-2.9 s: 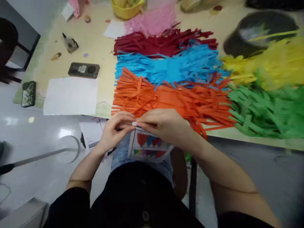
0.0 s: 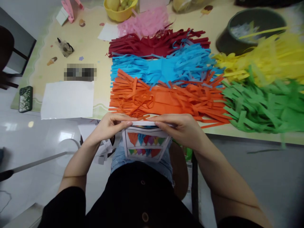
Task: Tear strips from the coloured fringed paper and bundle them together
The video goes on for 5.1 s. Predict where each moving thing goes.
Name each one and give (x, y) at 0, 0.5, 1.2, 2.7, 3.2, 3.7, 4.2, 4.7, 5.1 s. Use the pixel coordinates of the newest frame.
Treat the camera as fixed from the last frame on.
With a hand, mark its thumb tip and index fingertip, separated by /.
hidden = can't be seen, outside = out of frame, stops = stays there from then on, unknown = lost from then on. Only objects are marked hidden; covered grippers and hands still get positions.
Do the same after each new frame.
flat packet printed with a tassel garland: (145, 141) (142, 141) (147, 142) (145, 143) (145, 143) (137, 141) (92, 147) (88, 147) (88, 145)
left hand: (133, 124)/(138, 121) (124, 130)/(134, 126) (157, 126)/(156, 123) (158, 126)/(152, 124) (152, 129)/(158, 125) (132, 128)/(136, 124) (85, 140)/(88, 136) (91, 128)/(93, 129) (91, 128)/(93, 129)
right hand: (155, 123)/(146, 122) (159, 133)/(150, 123) (156, 132)/(148, 109) (151, 132)/(144, 107) (152, 131)/(145, 107) (146, 128)/(141, 125) (109, 127)/(104, 126) (93, 106)/(85, 101) (94, 105)/(86, 101)

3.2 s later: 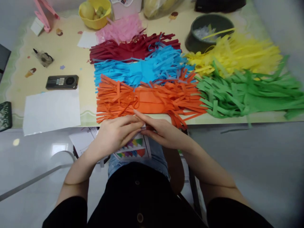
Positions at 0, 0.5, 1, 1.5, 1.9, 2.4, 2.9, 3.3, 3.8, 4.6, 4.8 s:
flat packet printed with a tassel garland: (134, 144) (127, 143) (82, 157) (81, 158) (81, 156) (80, 155) (81, 154) (80, 155) (76, 158) stops
left hand: (139, 130)/(144, 125) (121, 132)/(124, 127) (74, 151)/(78, 147) (81, 138)/(84, 139) (81, 137)/(84, 138) (81, 138)/(84, 138) (81, 138)/(84, 138) (81, 138)/(83, 138) (78, 140)/(81, 140) stops
right hand: (140, 132)/(130, 109) (134, 130)/(128, 127) (97, 134)/(93, 134) (82, 115)/(73, 111) (83, 114)/(74, 110) (79, 110)/(69, 108) (81, 106)/(71, 103) (82, 102)/(73, 98) (83, 96)/(75, 94) (81, 99)/(72, 96) (81, 102)/(75, 95)

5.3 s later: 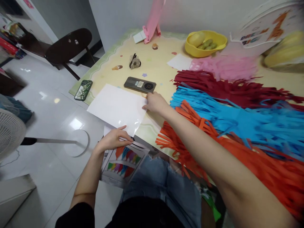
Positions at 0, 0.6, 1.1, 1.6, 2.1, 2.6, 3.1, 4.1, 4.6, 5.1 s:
flat packet printed with a tassel garland: (124, 160) (125, 162) (124, 163) (126, 163) (207, 215) (230, 227) outside outside outside hidden
left hand: (132, 143)/(133, 144) (133, 145)/(134, 147) (133, 145)/(134, 145) (133, 143)/(133, 144) (204, 176)/(206, 174) (234, 191)/(233, 188) (233, 199)/(233, 193) (243, 206)/(247, 194) (259, 209)/outside (192, 156)/(195, 150)
right hand: (143, 108)/(145, 101) (138, 110)/(131, 104) (124, 119)/(118, 116) (134, 112)/(133, 105) (246, 212)/(277, 209) (260, 203)/(282, 203) (251, 208)/(254, 208) (259, 217)/(273, 207) outside outside

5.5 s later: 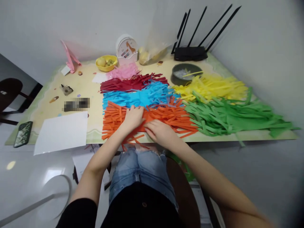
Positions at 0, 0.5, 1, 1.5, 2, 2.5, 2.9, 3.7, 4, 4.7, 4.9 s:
orange fringed paper sheet: (146, 118) (141, 111) (137, 114) (130, 118) (134, 109) (130, 110) (128, 112) (133, 116) (134, 115) (134, 117) (135, 118)
left hand: (143, 118)/(144, 110) (134, 107)/(133, 106) unknown
right hand: (147, 129)/(145, 129) (149, 129)/(145, 125) (157, 117)/(153, 114) (137, 112)/(134, 114) (143, 107)/(135, 105) (150, 105)/(141, 105) (156, 107)/(138, 113) (138, 114)/(156, 116) (139, 113)/(156, 116) (153, 116)/(149, 120) (152, 116)/(150, 122)

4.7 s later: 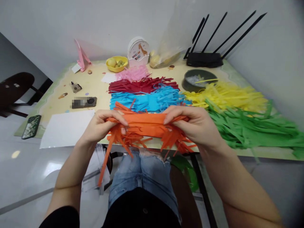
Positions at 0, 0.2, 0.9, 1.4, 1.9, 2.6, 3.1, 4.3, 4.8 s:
orange fringed paper sheet: (144, 120) (145, 121) (144, 122) (142, 119) (142, 123) (143, 121) (142, 122) (139, 123) (131, 106)
left hand: (123, 121)/(126, 126) (122, 123)/(126, 130) (137, 127)/(130, 133) (131, 119)/(137, 115) (128, 123)/(132, 127) (133, 123)/(135, 124) (128, 124)/(134, 125) (133, 119)/(141, 114) (115, 93)/(119, 91)
right hand: (166, 121)/(163, 125) (166, 122)/(164, 128) (165, 127)/(155, 124) (154, 118)/(151, 116) (160, 120)/(152, 123) (152, 121)/(150, 122) (157, 122)/(150, 124) (142, 119)/(138, 120) (162, 76)/(159, 77)

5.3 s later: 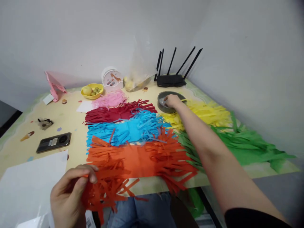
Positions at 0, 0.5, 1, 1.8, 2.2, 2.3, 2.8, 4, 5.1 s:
orange fringed paper sheet: (101, 187) (119, 174) (120, 184) (121, 185) (119, 189) (119, 189) (115, 188) (48, 143) (48, 143)
blue fringed paper sheet: (128, 130) (128, 130) (128, 130) (128, 130) (128, 130) (128, 130) (128, 130) (132, 131) (19, 108)
left hand: (87, 173)/(87, 176) (115, 164)/(116, 163) (111, 184)/(113, 180) (111, 183)/(112, 180) (112, 187)/(107, 187) (114, 189)/(109, 185) (107, 192)/(105, 188) (130, 140)/(131, 135) (7, 100)/(25, 106)
right hand: (160, 92)/(159, 91) (132, 144)/(133, 136) (107, 182)/(111, 177) (110, 182)/(114, 179) (109, 190)/(110, 186) (111, 187)/(111, 188) (106, 181)/(106, 185) (139, 137)/(138, 137) (132, 136)/(129, 128)

